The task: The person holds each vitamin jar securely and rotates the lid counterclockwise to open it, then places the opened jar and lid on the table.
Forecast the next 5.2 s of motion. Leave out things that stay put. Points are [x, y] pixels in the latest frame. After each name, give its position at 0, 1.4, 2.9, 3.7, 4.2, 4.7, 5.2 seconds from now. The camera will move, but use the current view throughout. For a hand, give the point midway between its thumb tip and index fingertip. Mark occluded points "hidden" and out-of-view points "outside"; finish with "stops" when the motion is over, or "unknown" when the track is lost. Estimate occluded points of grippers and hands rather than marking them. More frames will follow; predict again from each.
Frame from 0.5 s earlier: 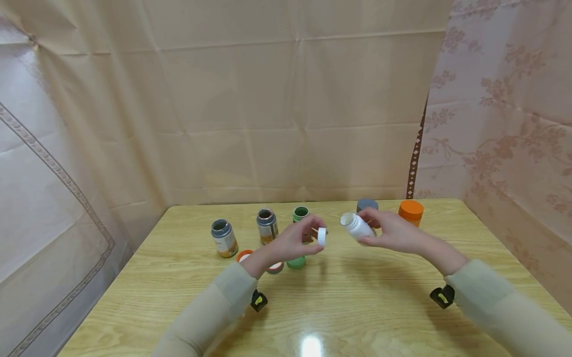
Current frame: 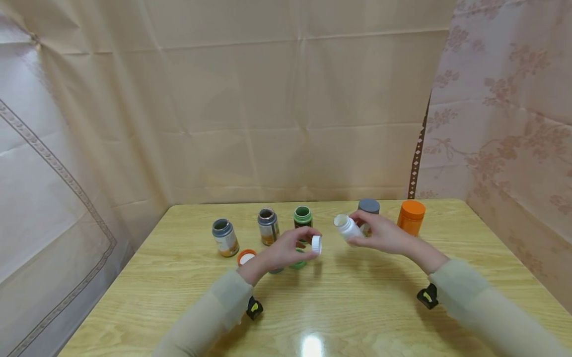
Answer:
small white vitamin bottle: [349, 229] [334, 235] stops
small white cap: [316, 244] [322, 261] [323, 265] stops
left hand: [320, 245] [324, 262] [313, 256] [318, 250] [326, 250] [334, 251] [336, 252]
right hand: [348, 231] [334, 236] [348, 236] [379, 237] [382, 230] [375, 221] [368, 218]

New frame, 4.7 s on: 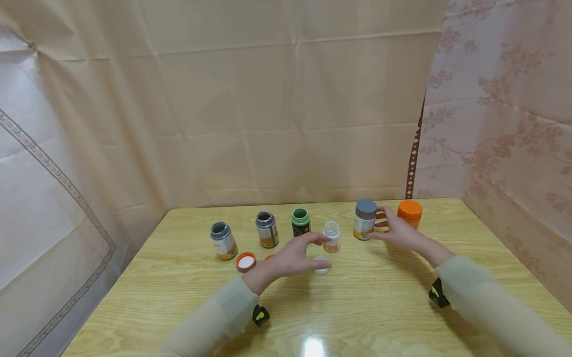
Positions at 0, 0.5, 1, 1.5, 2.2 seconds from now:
gray vitamin jar with white and yellow label: [364, 226] [364, 227] [367, 230] [379, 227] [385, 225]
left hand: [332, 252] [333, 252] [337, 249] [351, 229] [356, 215]

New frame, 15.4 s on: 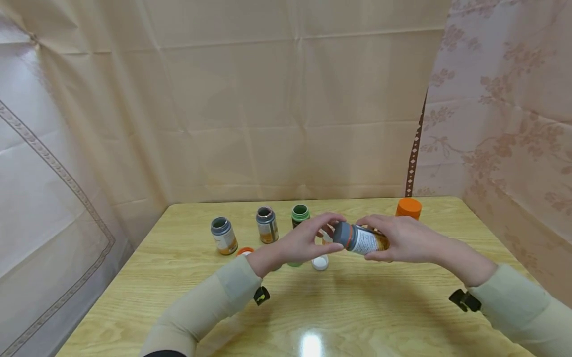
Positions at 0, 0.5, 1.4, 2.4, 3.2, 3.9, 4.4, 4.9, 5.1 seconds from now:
gray vitamin jar with white and yellow label: [368, 241] [368, 240] [368, 241] [370, 238] [378, 226] [372, 225] [366, 227] [362, 230] [362, 230]
gray lid with orange rim: [343, 235] [342, 234] [341, 235] [335, 234] [344, 238] [351, 254] [351, 260] stops
left hand: [346, 235] [345, 233] [346, 236] [341, 236] [348, 239] [355, 255] [354, 261] stops
right hand: [361, 243] [360, 243] [361, 243] [367, 241] [375, 228] [370, 222] [364, 224] stops

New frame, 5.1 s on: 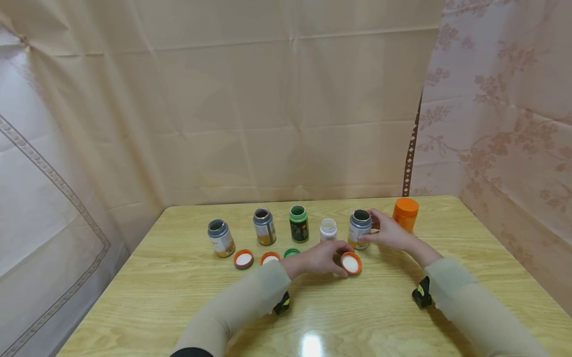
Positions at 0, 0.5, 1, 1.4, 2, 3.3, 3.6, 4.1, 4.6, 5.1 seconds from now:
orange vitamin jar with orange lid: [405, 215] [405, 215] [405, 215] [405, 215] [405, 215] [405, 215] [400, 219] [400, 217] [406, 204] [399, 200]
left hand: [353, 264] [351, 267] [351, 266] [347, 263] [333, 253] [293, 249] [279, 247] [267, 245] [267, 241] [280, 230]
right hand: [360, 228] [360, 228] [360, 227] [369, 226] [392, 225] [409, 216] [406, 218] [405, 216] [414, 202] [407, 196]

